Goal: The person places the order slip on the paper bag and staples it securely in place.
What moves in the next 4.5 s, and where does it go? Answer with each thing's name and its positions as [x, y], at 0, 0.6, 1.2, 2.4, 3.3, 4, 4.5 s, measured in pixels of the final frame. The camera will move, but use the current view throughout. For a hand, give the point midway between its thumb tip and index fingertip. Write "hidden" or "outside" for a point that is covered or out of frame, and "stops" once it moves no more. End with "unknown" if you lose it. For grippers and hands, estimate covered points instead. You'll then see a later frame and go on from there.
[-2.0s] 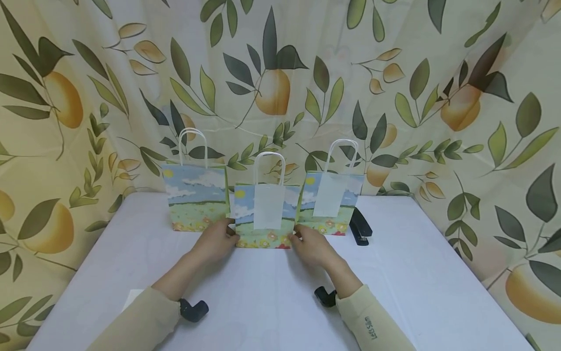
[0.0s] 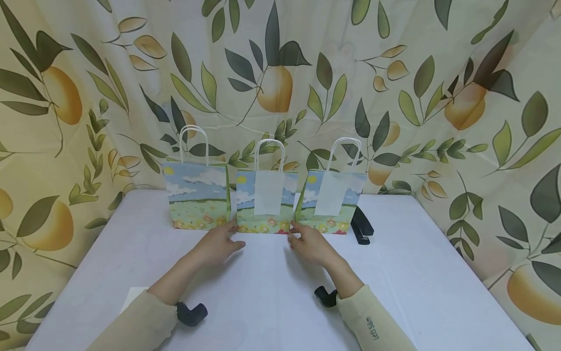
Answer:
left hand: [250, 230] [251, 229] [247, 241] [208, 243] [185, 232] [185, 207] [180, 216]
right hand: [299, 229] [300, 229] [295, 239] [281, 241] [256, 238] [233, 226] [231, 230]

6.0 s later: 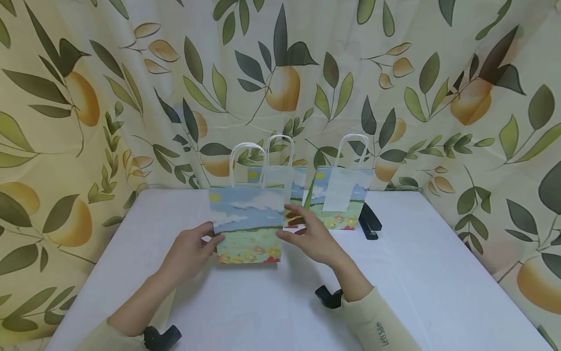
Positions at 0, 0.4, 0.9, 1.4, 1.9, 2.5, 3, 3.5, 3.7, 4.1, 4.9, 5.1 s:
landscape-print paper bag: [247, 225] [262, 227] [276, 232] stops
left hand: [231, 242] [246, 243] [261, 244] [261, 212] [268, 210] [264, 215] [264, 212] [263, 212] [264, 213] [264, 213] [260, 215] [248, 222]
right hand: [290, 219] [303, 219] [306, 221] [306, 216] [306, 211] [305, 210] [305, 212] [305, 212] [306, 213] stops

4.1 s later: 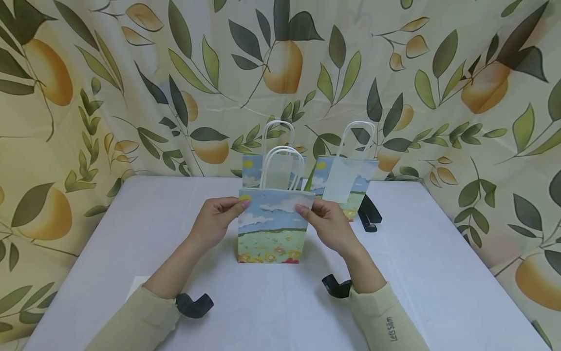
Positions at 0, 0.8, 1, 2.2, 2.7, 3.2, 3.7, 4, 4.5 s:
white order slip: [137, 284] [137, 284] [137, 284] [137, 284] [155, 319] [161, 314] [184, 294] [196, 278] [231, 263]
left hand: [261, 207] [256, 210] [243, 217] [162, 291] [160, 292] [166, 284] [179, 265] [192, 251] [221, 237]

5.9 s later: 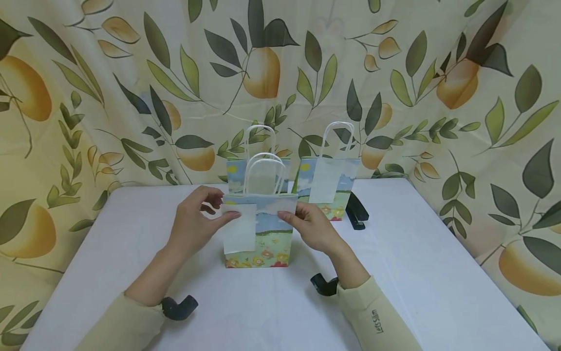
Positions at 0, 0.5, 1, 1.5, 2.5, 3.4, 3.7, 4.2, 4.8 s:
white order slip: [239, 228] [246, 226] [257, 220] stops
left hand: [242, 206] [254, 203] [264, 199] [264, 203] stops

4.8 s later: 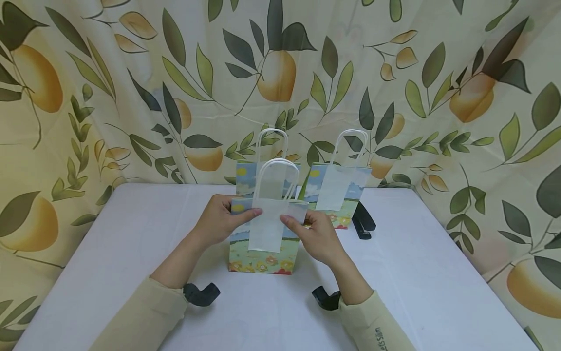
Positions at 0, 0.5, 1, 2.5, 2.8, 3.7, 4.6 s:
right hand: [292, 214] [291, 214] [291, 215] [319, 210] [329, 204] [372, 190] [380, 210]

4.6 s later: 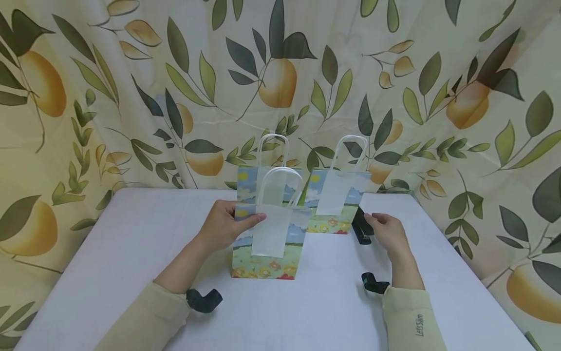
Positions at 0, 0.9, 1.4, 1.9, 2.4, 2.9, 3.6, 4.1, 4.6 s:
black stapler: [362, 226] [360, 227] [361, 228] [366, 222] [375, 206] [379, 193] [368, 189] [361, 191] [347, 200]
right hand: [379, 215] [373, 222] [373, 222] [382, 216] [389, 201] [388, 192] [372, 190] [364, 192] [350, 203]

